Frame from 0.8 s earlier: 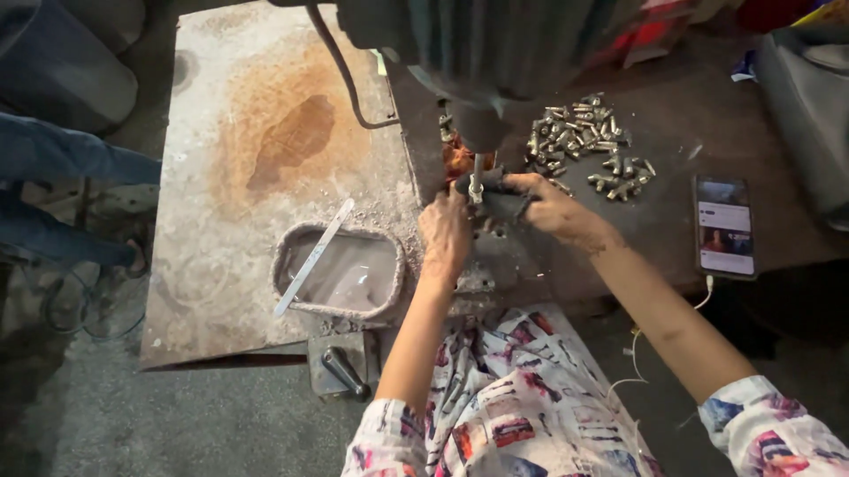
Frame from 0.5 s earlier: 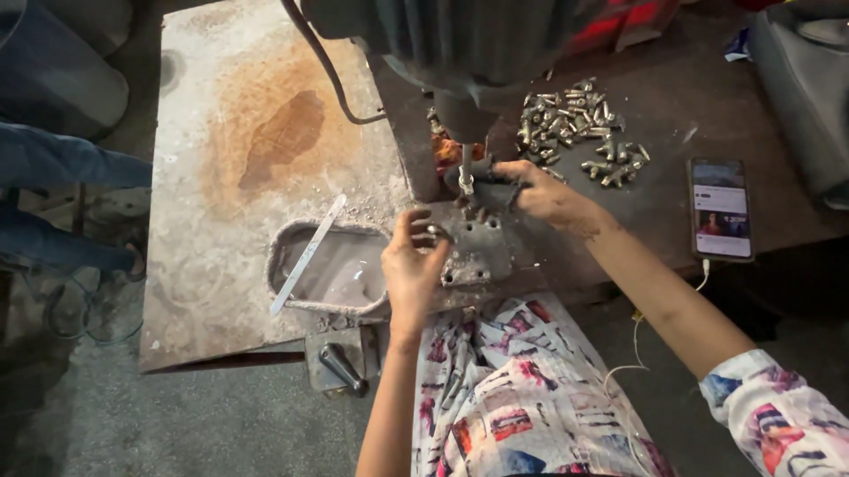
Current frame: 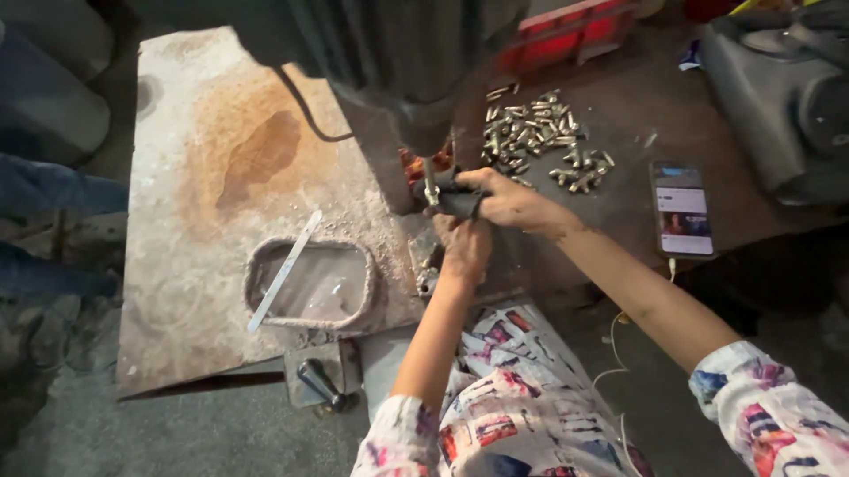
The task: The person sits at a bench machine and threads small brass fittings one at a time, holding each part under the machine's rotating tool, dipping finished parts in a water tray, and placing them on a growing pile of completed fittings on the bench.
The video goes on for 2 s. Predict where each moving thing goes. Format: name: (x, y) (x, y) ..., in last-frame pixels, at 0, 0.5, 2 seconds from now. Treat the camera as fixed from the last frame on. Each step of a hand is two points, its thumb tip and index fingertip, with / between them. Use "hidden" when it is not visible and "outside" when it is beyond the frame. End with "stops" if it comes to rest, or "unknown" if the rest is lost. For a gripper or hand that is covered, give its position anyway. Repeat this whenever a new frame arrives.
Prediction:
small brass fitting: (458, 254) (502, 260) hidden
left hand: (479, 219)/(476, 200) (489, 265)/(493, 262) (520, 213)/(519, 189)
right hand: (460, 209)/(440, 190) (472, 203)/(454, 181) (452, 236)/(436, 207)

